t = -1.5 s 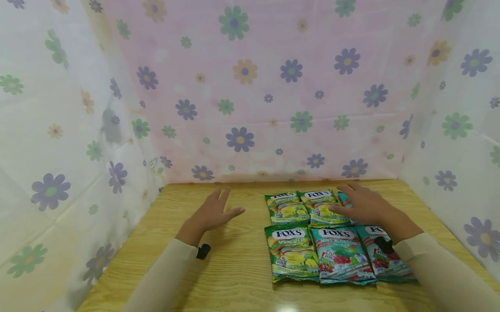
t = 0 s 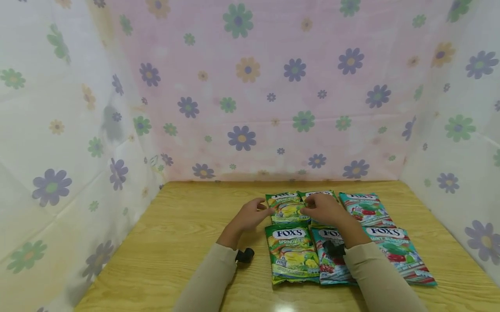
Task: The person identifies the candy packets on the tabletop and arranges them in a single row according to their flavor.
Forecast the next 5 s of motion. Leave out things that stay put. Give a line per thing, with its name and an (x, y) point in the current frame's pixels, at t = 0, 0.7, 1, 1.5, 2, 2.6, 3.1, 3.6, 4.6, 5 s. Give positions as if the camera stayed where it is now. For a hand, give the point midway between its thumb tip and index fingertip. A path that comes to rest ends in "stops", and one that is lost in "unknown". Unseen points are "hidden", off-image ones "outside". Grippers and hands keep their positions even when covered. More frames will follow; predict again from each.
green and yellow Fox's candy packet: (287, 208) (286, 208) (284, 208) (278, 208) (277, 209) (273, 208) (263, 199) (246, 199) (212, 200) (203, 203)
left hand: (265, 204) (267, 205) (264, 203) (256, 205) (259, 209) (255, 206) (245, 199) (228, 197) (193, 198) (182, 201)
right hand: (297, 206) (291, 212) (288, 214) (281, 217) (284, 209) (280, 204) (271, 199) (255, 198) (221, 202) (210, 207)

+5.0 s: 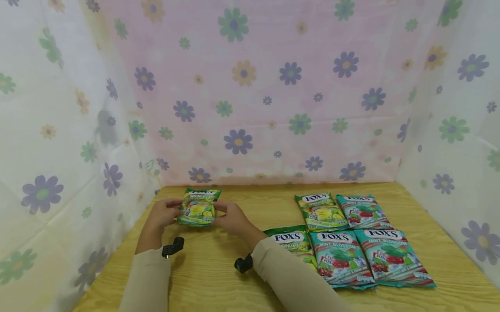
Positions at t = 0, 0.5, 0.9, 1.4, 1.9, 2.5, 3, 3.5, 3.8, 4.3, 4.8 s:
green and yellow Fox's candy packet: (199, 207) (193, 213) stops
left hand: (179, 205) (172, 211) (170, 214) (170, 217) (170, 216) (182, 204) (202, 203) (226, 208) (241, 217) (254, 226) (261, 244)
right hand: (207, 211) (198, 218) (197, 221) (199, 222) (199, 223) (210, 215) (230, 211) (256, 211) (277, 210) (295, 220) (299, 233)

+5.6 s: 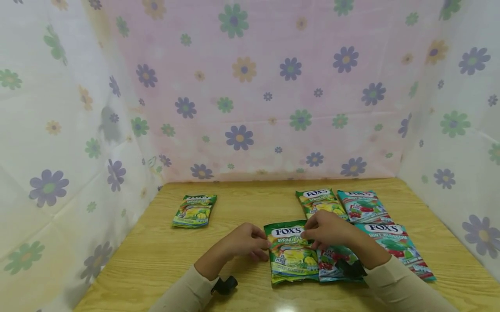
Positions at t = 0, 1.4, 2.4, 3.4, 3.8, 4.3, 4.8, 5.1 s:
green and yellow Fox's candy packet: (292, 251) (283, 248) (276, 234) (258, 214) (252, 210) (242, 205) (236, 204) (233, 205)
left hand: (266, 243) (261, 241) (253, 227) (236, 208) (230, 205) (220, 201) (214, 200) (212, 202)
right hand: (296, 234) (293, 238) (287, 226) (269, 209) (262, 205) (252, 200) (246, 199) (244, 200)

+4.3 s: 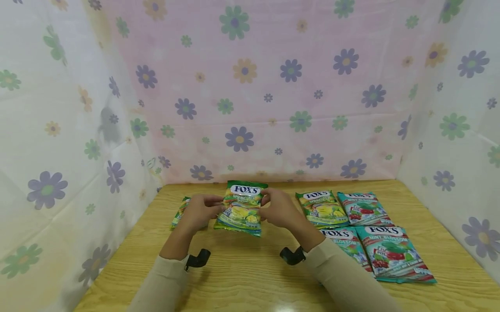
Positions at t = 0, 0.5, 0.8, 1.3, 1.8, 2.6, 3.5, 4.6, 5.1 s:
green and yellow Fox's candy packet: (242, 207) (236, 206) (233, 207) (231, 208) (230, 211) stops
left hand: (220, 203) (214, 202) (212, 204) (209, 207) (209, 207) (209, 213) (209, 213) (227, 206) (248, 201)
right hand: (252, 202) (246, 200) (244, 202) (241, 205) (240, 207) (239, 211) (239, 211) (255, 205) (275, 199)

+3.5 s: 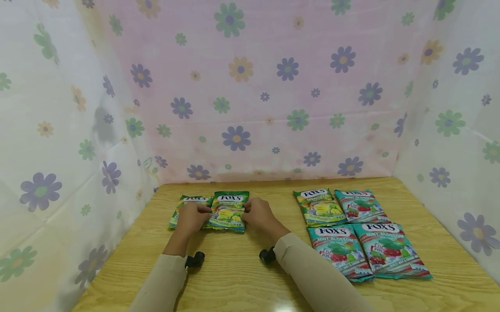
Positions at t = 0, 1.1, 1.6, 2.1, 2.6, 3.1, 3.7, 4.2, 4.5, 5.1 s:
left hand: (207, 213) (224, 206) (245, 200) (261, 195) (274, 194) (290, 196) (297, 205) stops
right hand: (237, 211) (253, 204) (273, 198) (286, 192) (300, 186) (311, 185) (321, 191) (321, 195) stops

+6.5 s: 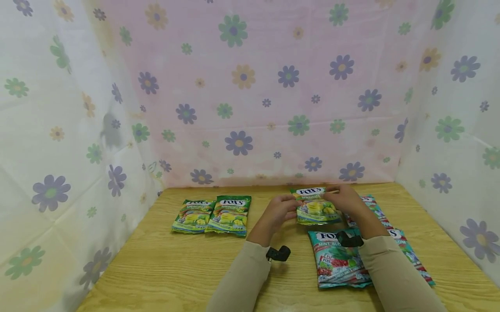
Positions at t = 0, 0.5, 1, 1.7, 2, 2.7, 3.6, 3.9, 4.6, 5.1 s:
green and yellow Fox's candy packet: (315, 205) (312, 203) (309, 202) (297, 202) (292, 203) (279, 209) (269, 213) (267, 216) stops
left hand: (293, 198) (290, 195) (286, 194) (275, 193) (269, 195) (257, 199) (248, 204) stops
right hand: (317, 191) (315, 190) (313, 189) (303, 191) (298, 192) (286, 199) (276, 204) (275, 206) (272, 209) (268, 210)

